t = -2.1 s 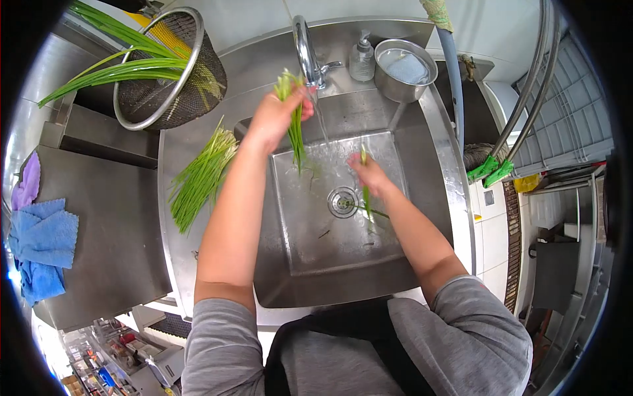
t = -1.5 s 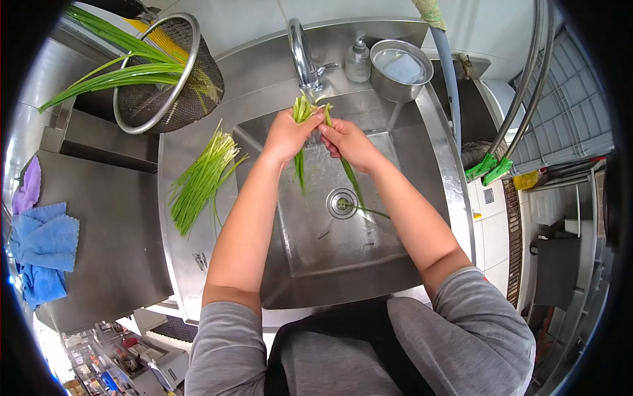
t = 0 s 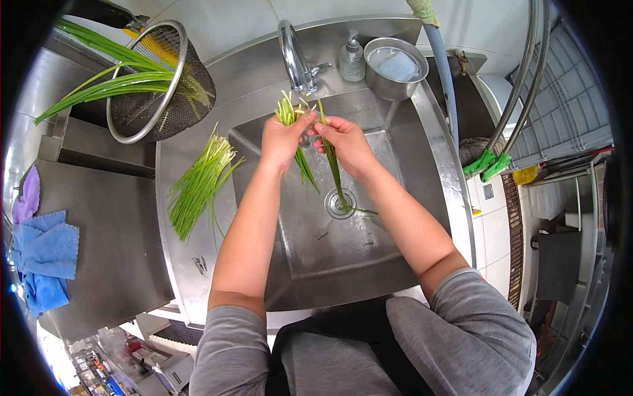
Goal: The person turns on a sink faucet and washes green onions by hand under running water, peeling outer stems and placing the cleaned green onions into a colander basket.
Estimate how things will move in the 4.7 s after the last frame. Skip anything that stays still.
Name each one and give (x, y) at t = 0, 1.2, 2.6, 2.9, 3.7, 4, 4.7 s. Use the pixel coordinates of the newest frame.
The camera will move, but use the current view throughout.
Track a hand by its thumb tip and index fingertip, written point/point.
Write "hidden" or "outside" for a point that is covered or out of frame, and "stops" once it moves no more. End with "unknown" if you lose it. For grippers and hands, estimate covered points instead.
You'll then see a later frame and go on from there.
bunch of green onions: (295, 139) (293, 139) (302, 131) (316, 133) (295, 141) (306, 143) (299, 124)
single green onion stalk: (363, 211) (363, 211) (363, 211) (364, 211) (316, 132) (327, 124) hidden
left hand: (311, 115)/(312, 118) (311, 113)/(316, 113) (303, 100)/(313, 104) (326, 97)/(330, 97) (296, 117)/(305, 118) (303, 115)/(308, 110) (299, 103)/(309, 104)
right hand: (318, 125)/(311, 125) (312, 127)/(307, 137) (331, 142)/(332, 133) (380, 208)/(380, 206) (300, 131)/(303, 131) (313, 103)/(305, 96) (312, 149)/(310, 140)

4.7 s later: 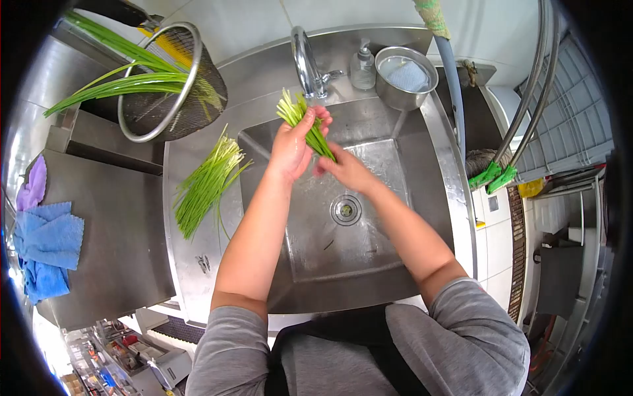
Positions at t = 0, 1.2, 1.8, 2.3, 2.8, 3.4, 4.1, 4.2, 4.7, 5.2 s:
bunch of green onions: (309, 131) (124, 87) (131, 82) hidden hidden hidden hidden hidden hidden hidden
bunch of green onions: hidden hidden hidden hidden (207, 176) (157, 156) (324, 164) (320, 166) (334, 164) (333, 160)
left hand: (310, 110)/(319, 111) (153, 111)/(164, 91) (150, 110)/(170, 88) (195, 237)/(200, 231) (223, 165)/(213, 152) (163, 153)/(158, 143) (319, 123)/(328, 119) (314, 125)/(315, 117) (309, 114)/(316, 112) (315, 110)/(319, 105)
right hand: (320, 156)/(318, 147) (411, 295)/(414, 291) (413, 292)/(416, 292) (412, 290)/(415, 291) (414, 289)/(415, 290) (413, 288)/(414, 289) (325, 122)/(310, 128) (320, 122)/(306, 125) (321, 134)/(316, 134) (326, 128)/(319, 127)

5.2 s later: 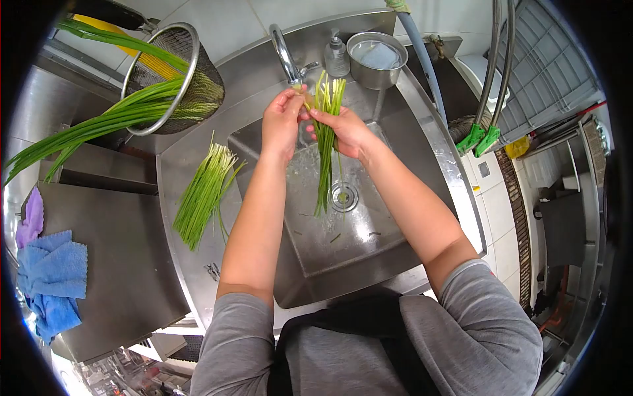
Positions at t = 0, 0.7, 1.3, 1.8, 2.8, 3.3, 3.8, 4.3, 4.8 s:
bunch of green onions: (325, 139) (329, 143) (329, 139) (329, 144) (327, 144) (355, 166) (335, 144) (324, 143) (325, 142)
left hand: (301, 95)/(304, 91) (316, 105)/(316, 108) (303, 95)/(306, 103) (280, 85)/(291, 92) (305, 92)/(313, 99) (301, 84)/(309, 93) (315, 110)/(315, 111) (293, 97)/(294, 99) (299, 96)/(299, 97)
right hand: (314, 110)/(306, 111) (318, 111)/(314, 114) (315, 115)/(312, 115) (318, 112)/(311, 117) (318, 120)/(307, 125) (348, 138)/(342, 147) (322, 118)/(321, 124) (312, 110)/(308, 113) (313, 114)/(309, 114)

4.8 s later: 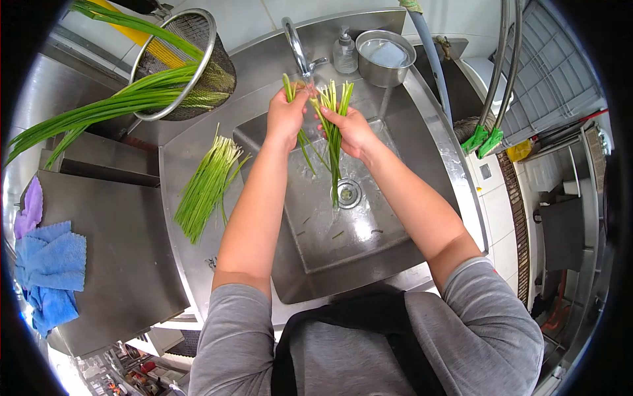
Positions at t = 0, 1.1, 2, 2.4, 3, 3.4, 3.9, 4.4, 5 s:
bunch of green onions: (333, 137) (334, 142) (331, 138) (328, 137) (331, 137) (329, 136) (326, 134) (318, 128) (327, 132)
left hand: (310, 90)/(309, 91) (319, 100)/(320, 104) (305, 91)/(312, 94) (315, 99)/(317, 104) (325, 100)/(325, 101) (315, 92)/(317, 94) (315, 94)/(317, 100) (306, 77)/(312, 80) (320, 95)/(326, 95)
right hand: (323, 108)/(319, 108) (327, 116)/(321, 117) (326, 106)/(318, 106) (317, 109)/(313, 115) (323, 106)/(319, 110) (323, 106)/(320, 109) (319, 102)/(314, 103) (348, 149)/(346, 152) (325, 101)/(319, 101)

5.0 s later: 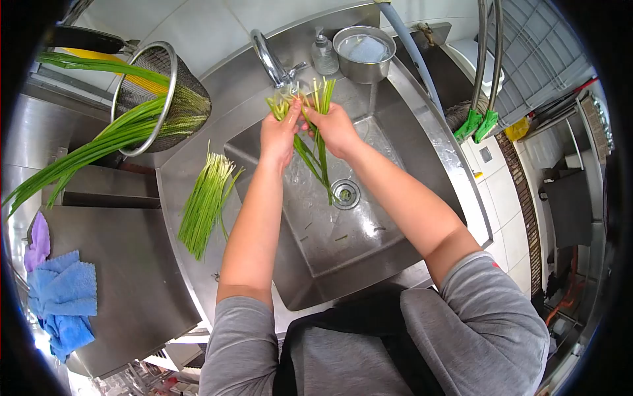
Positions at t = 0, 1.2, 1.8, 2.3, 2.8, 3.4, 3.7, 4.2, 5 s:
bunch of green onions: (311, 139) (311, 139) (292, 135) (297, 141) (303, 141) (303, 142) (302, 141) (288, 141) (294, 139)
left hand: (299, 102)/(305, 102) (292, 98)/(300, 102) (292, 94)/(299, 93) (287, 103)/(292, 108) (301, 104)/(303, 104) (297, 105)/(298, 104) (302, 107)/(300, 112) (280, 97)/(281, 103) (275, 100)/(288, 104)
right hand: (305, 108)/(299, 109) (304, 120)/(297, 126) (358, 161)/(357, 165) (300, 121)/(297, 127) (312, 120)/(308, 123) (310, 113)/(304, 116) (310, 118)/(306, 123) (316, 129)/(313, 134) (311, 117)/(303, 123)

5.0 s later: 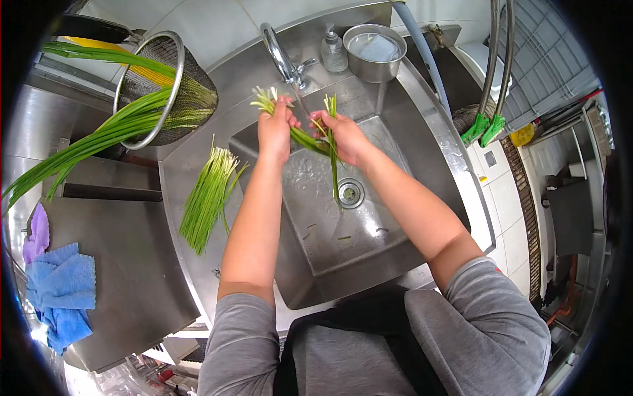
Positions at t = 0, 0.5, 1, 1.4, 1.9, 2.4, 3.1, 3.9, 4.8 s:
bunch of green onions: (302, 136) (300, 141) (302, 144) (301, 135) (293, 119) (296, 141) (301, 145) (292, 202) (88, 108)
left hand: (284, 96)/(296, 100) (310, 109)/(313, 111) (300, 101)/(305, 108) (315, 107)/(319, 112) (293, 88)/(300, 91) (303, 107)/(308, 112) (310, 119)/(313, 123) (315, 171)/(307, 182) (127, 94)/(138, 71)
right hand: (320, 115)/(311, 121) (309, 122)/(306, 126) (318, 110)/(309, 117) (307, 117)/(307, 128) (310, 137)/(317, 148) (348, 109)/(335, 123) (296, 87)/(289, 89) (385, 218)/(387, 216) (447, 244)/(449, 244)

